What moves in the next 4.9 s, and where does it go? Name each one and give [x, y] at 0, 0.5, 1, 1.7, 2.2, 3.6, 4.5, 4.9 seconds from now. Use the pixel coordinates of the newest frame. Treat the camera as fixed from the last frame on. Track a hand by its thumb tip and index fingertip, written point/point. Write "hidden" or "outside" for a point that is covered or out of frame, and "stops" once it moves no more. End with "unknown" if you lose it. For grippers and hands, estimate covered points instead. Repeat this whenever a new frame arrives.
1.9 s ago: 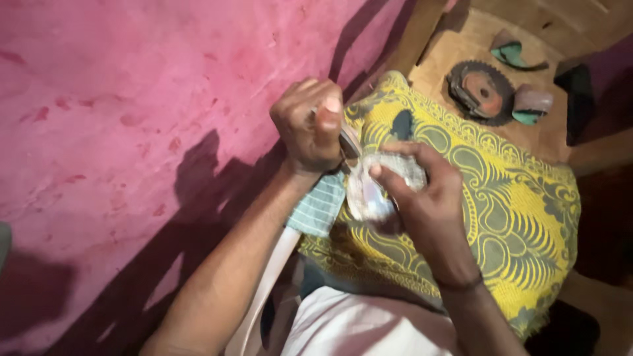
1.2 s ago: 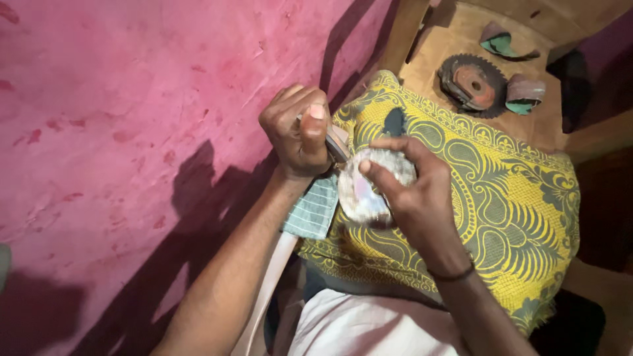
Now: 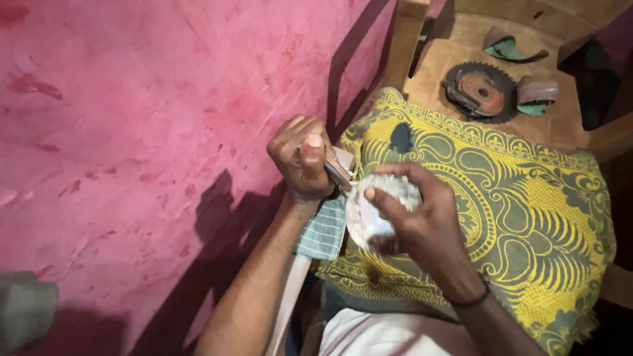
round silver abrasive disc: [386, 214] [384, 197] [388, 205] [385, 203] [387, 195] [383, 194] [386, 205] [384, 205]

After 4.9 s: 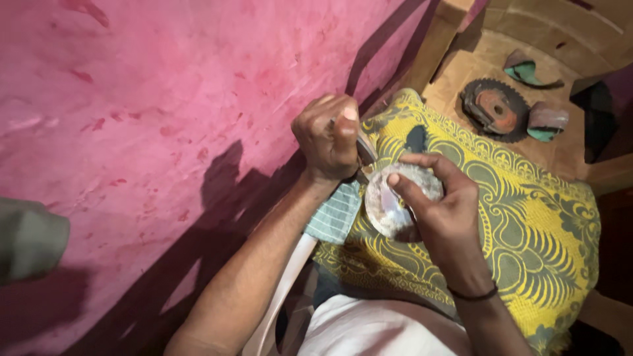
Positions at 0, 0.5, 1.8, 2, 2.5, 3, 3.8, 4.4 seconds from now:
round silver abrasive disc: [404, 201] [447, 184] [427, 204] [429, 198] [419, 197] [416, 203] [411, 194] [412, 178]
small knife with wooden handle: [363, 151] [362, 149] [365, 158] [361, 154] [348, 154] [355, 153] stops
left hand: [350, 109]/[341, 129] [343, 113]/[338, 135] [364, 138]/[345, 150] [364, 143]/[343, 150] [374, 147]/[346, 152] [387, 169]/[355, 144] [391, 167]/[362, 149] [387, 167]/[359, 150]
right hand: [391, 175]/[398, 160] [463, 172]/[460, 150] [422, 182]/[427, 161] [422, 179]/[424, 158] [407, 174]/[410, 157] [404, 180]/[408, 165] [399, 167]/[409, 151] [403, 166]/[413, 153]

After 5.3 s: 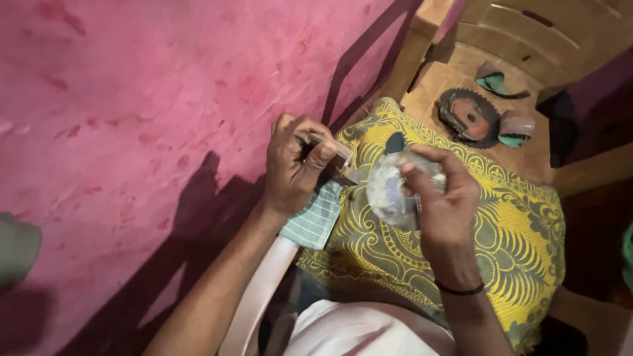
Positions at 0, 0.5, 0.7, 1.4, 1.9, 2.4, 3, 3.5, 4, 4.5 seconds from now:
round silver abrasive disc: [407, 190] [406, 186] [410, 192] [405, 215] [396, 217] [394, 218] [377, 208] [369, 208] [365, 191] [388, 194]
small knife with wooden handle: [331, 157] [323, 159] [326, 154] [358, 160] [350, 151] [345, 136] [337, 143] [343, 145] [342, 140] [338, 143]
left hand: [334, 147]/[327, 147] [311, 130]/[317, 141] [307, 120]/[313, 147] [356, 127]/[354, 148] [347, 112]/[349, 140] [341, 100]/[340, 124] [335, 108]/[332, 128] [341, 108]/[329, 124] [342, 107]/[332, 125] [332, 107]/[330, 122]
right hand: [407, 169]/[411, 156] [422, 174]/[429, 152] [411, 176]/[411, 153] [405, 194]/[408, 175] [392, 193]/[394, 177] [390, 194]/[391, 179] [372, 183]/[372, 169] [364, 184]/[362, 170] [357, 167]/[359, 156] [395, 173]/[393, 161]

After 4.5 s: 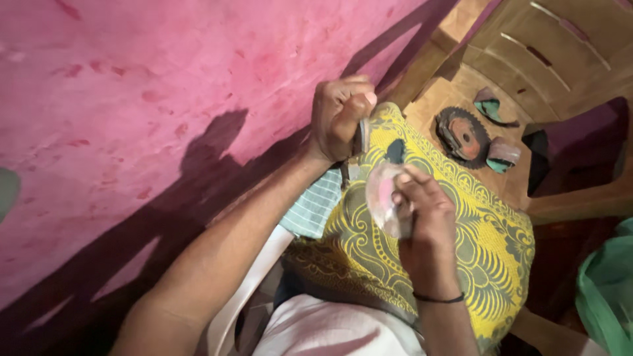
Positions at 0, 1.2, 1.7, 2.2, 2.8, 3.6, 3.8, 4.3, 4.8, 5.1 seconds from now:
round silver abrasive disc: [394, 198] [401, 182] [415, 189] [389, 200] [409, 188] [386, 209] [375, 204] [380, 196] [380, 210] [380, 207]
right hand: [406, 179]/[405, 166] [429, 222]/[414, 167] [429, 224]/[445, 160] [394, 202]/[400, 178] [411, 191]/[426, 164] [384, 191]/[387, 173] [369, 186]/[373, 172] [370, 176]/[377, 161] [377, 175]/[381, 163] [376, 174]/[381, 161]

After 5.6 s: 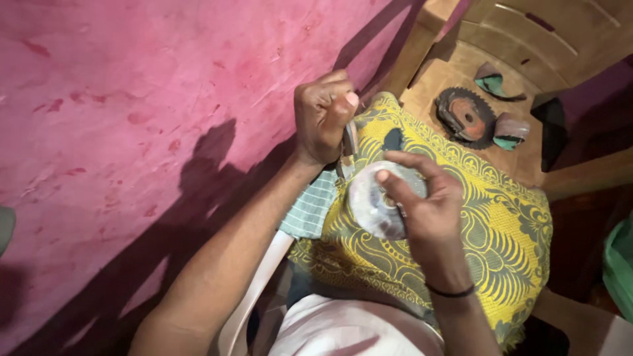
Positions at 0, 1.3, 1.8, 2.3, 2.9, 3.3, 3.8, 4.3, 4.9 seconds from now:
round silver abrasive disc: [388, 200] [383, 184] [378, 206] [381, 187] [378, 187] [374, 201] [380, 186] [378, 205] [379, 207]
right hand: [383, 182]/[386, 166] [378, 177]/[382, 163] [371, 172]/[375, 157] [378, 175]/[381, 163] [372, 174]/[376, 161] stops

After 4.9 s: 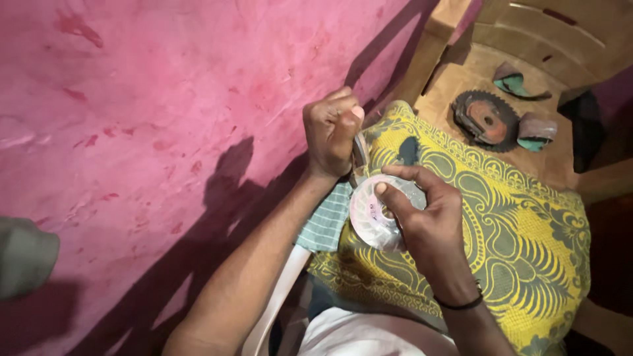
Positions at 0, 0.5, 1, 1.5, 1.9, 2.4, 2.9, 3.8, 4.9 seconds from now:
round silver abrasive disc: [388, 212] [386, 194] [382, 211] [377, 201] [380, 213] [379, 197] [382, 212] [382, 202] [383, 207]
right hand: [379, 176]/[383, 161] [379, 178]/[383, 166] [372, 186]/[375, 171] [372, 182]/[375, 171] [370, 180]/[373, 164] [372, 185]/[374, 170] stops

